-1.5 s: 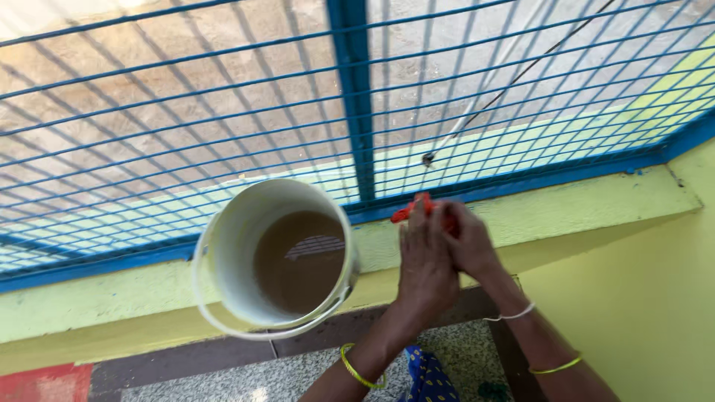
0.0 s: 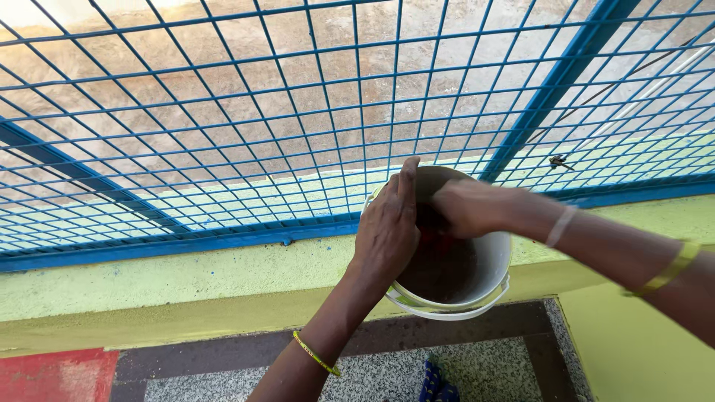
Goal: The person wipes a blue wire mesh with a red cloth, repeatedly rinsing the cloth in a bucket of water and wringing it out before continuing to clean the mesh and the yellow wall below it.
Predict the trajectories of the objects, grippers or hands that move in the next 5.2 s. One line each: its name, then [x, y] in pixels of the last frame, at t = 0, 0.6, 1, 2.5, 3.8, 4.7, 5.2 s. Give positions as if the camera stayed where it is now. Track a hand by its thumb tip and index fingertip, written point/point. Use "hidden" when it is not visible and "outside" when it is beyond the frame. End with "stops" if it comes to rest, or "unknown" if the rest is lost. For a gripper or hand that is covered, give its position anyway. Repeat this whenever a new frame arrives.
red cloth: [433, 229] [451, 163] [434, 233] [434, 214] [418, 182] [436, 219] [436, 214]
left hand: [405, 209]/[413, 159] [432, 215]/[433, 188] [408, 223]/[419, 206] [427, 242]/[429, 233] [423, 203]/[419, 192] [417, 231]/[409, 210] [440, 219]/[444, 207]
right hand: [448, 233]/[446, 219] [470, 155]/[473, 147] [457, 212]/[455, 182] [440, 245]/[425, 169] [452, 236]/[440, 177] [447, 233]/[444, 209] [444, 210]/[429, 173]

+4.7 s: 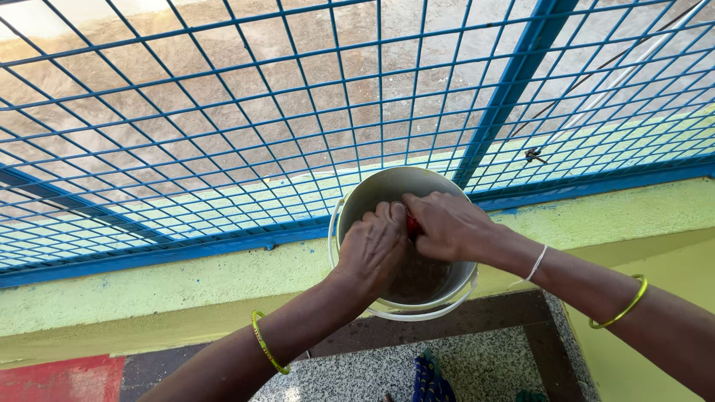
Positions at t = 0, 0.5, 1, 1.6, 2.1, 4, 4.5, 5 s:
red cloth: [411, 223] [407, 220] [409, 219] [410, 219] [519, 142] outside outside [668, 1]
left hand: [394, 236]/[385, 216] [411, 225]/[417, 211] [407, 240]/[401, 208] [395, 221]/[389, 202] [505, 155]/[504, 130] outside outside outside
right hand: [423, 237]/[418, 212] [416, 215]/[396, 180] [424, 234]/[431, 217] [421, 241]/[420, 204] [531, 162]/[537, 119] [707, 30]/[677, 35] [635, 16]/outside [657, 34]/[622, 31]

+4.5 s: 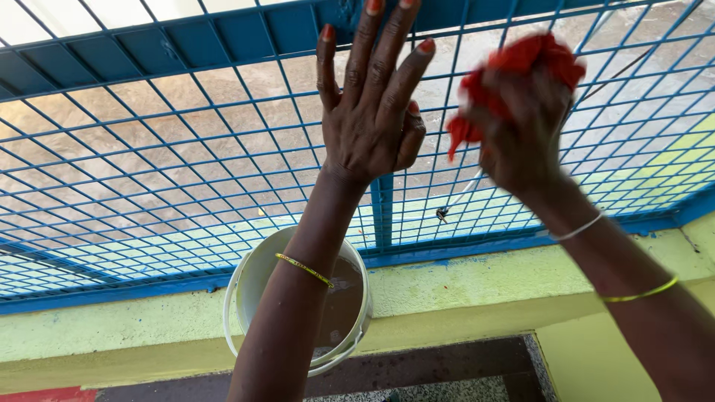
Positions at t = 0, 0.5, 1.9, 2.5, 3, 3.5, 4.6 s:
red cloth: [514, 84] [493, 108] [590, 88] [667, 53] [590, 84] outside outside
left hand: [401, 91]/[422, 43] [403, 102]/[431, 54] [430, 90]/[423, 28] [459, 103]/[447, 37] [415, 77]/[390, 18] [411, 86]/[382, 21] [399, 91]/[372, 30]
right hand: [473, 117]/[465, 102] [493, 133]/[458, 131] [542, 118]/[545, 95] [611, 69]/[649, 56] [549, 114]/[559, 95] [711, 42]/[704, 19] outside

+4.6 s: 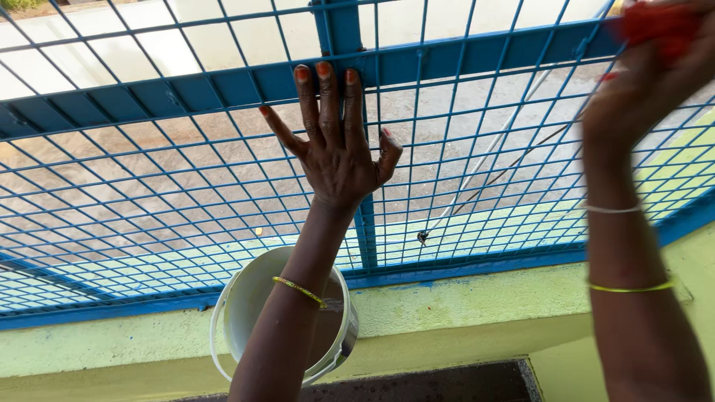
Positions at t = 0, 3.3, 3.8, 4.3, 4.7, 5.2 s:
red cloth: [657, 28] hidden outside outside [631, 243] hidden
left hand: [379, 127]/[352, 77] [675, 56]/outside [674, 84]/outside [616, 93]/[712, 73] [634, 99]/outside [640, 100]/outside

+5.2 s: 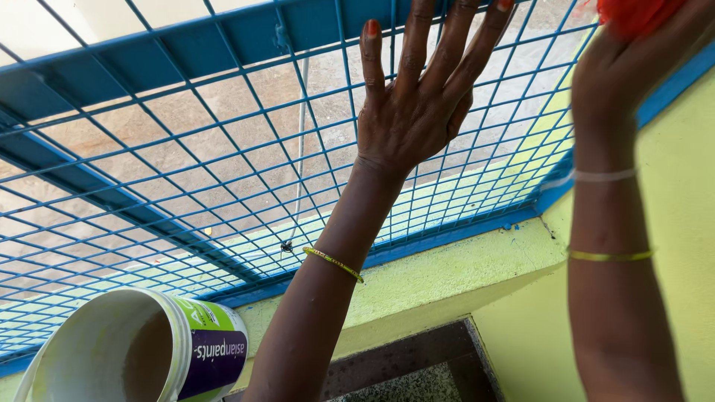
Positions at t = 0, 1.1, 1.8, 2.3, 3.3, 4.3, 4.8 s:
red cloth: hidden [533, 76] [472, 161] [485, 64] [465, 34] [409, 196] [397, 231]
left hand: [438, 73]/[491, 30] [437, 82]/[486, 20] [429, 98]/[459, 47] [382, 150]/[387, 111] [381, 145]/[389, 106] [329, 167]/[304, 129] [290, 167]/[260, 129]

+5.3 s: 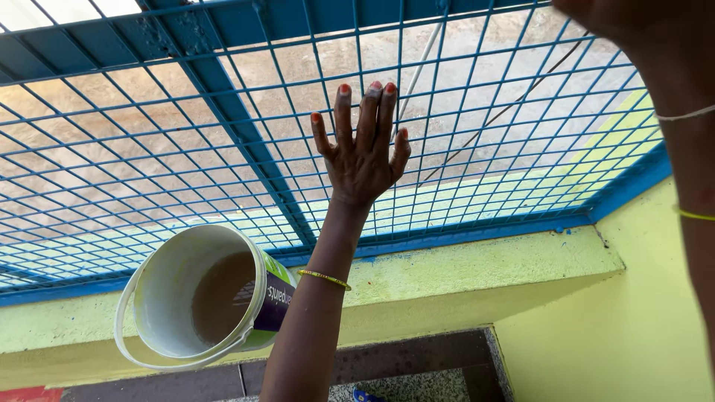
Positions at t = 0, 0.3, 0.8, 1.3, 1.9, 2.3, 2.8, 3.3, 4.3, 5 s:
red cloth: [444, 187] [430, 161] [423, 145] [423, 108] [398, 145] [384, 71] [360, 220] [335, 69] hidden [335, 224]
left hand: [400, 127]/[390, 86] [401, 127]/[391, 85] [398, 133]/[389, 92] [284, 95]/[269, 67] [289, 106]/[274, 75] [284, 112]/[265, 69] [285, 117]/[268, 73] [270, 121]/[264, 85] [254, 148]/[232, 110] [303, 143]/[281, 111]
right hand: [482, 46]/[492, 30] [419, 179]/[421, 163] [433, 145]/[429, 137] [405, 123]/[393, 95] [404, 152]/[415, 124] [370, 113]/[388, 103] [369, 219]/[357, 209] [339, 98]/[350, 84] unknown

